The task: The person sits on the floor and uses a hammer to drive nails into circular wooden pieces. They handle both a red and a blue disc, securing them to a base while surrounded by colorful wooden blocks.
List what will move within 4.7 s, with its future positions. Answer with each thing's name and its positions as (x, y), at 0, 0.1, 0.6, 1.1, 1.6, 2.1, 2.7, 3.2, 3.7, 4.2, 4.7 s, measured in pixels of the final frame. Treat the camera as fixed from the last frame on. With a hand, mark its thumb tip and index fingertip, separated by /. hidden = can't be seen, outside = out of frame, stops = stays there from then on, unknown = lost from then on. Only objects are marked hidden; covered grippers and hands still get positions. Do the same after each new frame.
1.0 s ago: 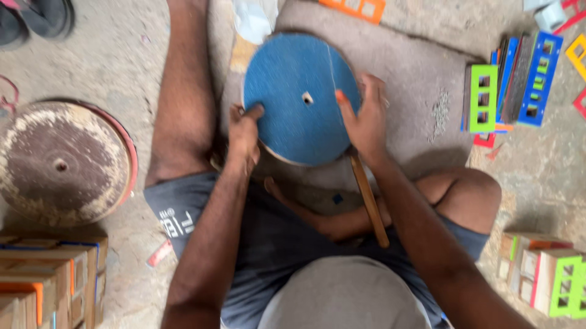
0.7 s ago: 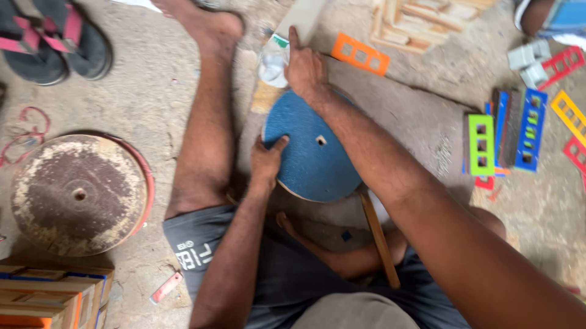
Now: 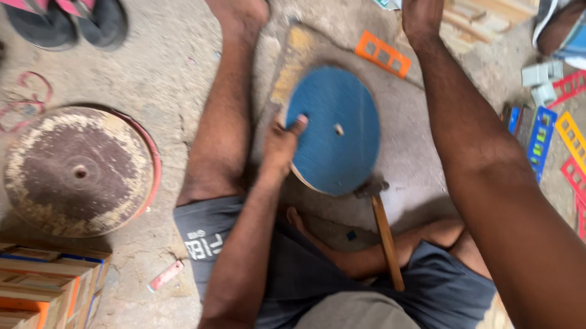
blue sandpaper-covered wooden disc: (333, 131) (319, 121) (285, 114) (294, 94) (318, 133) (330, 136) (331, 162) (329, 157) (331, 149) (337, 152) (337, 152)
wooden-handled hammer: (385, 230) (385, 230) (385, 230) (385, 230) (385, 230) (376, 226) (379, 240) (373, 246) stops
clear plastic packet with green label: (388, 5) (379, 9) (343, 27) hidden hidden hidden hidden hidden hidden hidden hidden
left hand: (304, 117)/(294, 113) (286, 114)/(273, 109) (239, 117)/(229, 100) (237, 110)/(230, 95) (269, 151)/(265, 135) (294, 157)/(282, 151) (308, 175)/(297, 166) (306, 177)/(272, 149) (275, 130)/(263, 113) (285, 142)/(283, 120) (293, 145)/(281, 122)
right hand: (399, 27)/(407, 12) (390, 36)/(397, 23) (339, 53)/(352, 26) (416, 88)/(428, 69) (343, 216)/(346, 193) (371, 239)/(379, 216) (374, 243)/(369, 244) (383, 208)/(399, 188) (381, 168)/(383, 156) (387, 167)/(390, 152) (382, 167)/(391, 149)

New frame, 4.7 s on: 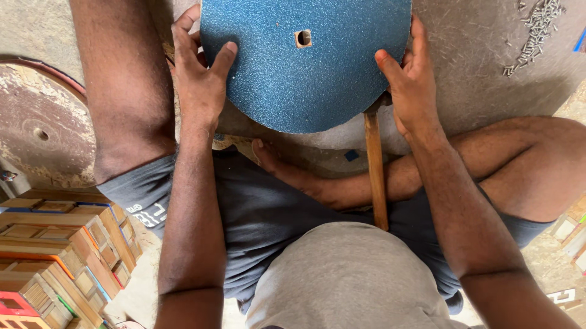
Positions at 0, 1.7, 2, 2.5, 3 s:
blue sandpaper-covered wooden disc: (304, 41) (261, 92) (241, 88) (254, 77) (267, 66)
left hand: (231, 47)/(197, 14) (85, 141)/(104, 103) (76, 142)/(91, 89) unknown
right hand: (376, 55)/(403, 10) (346, 97)/(347, 83) (305, 70)/(305, 55) unknown

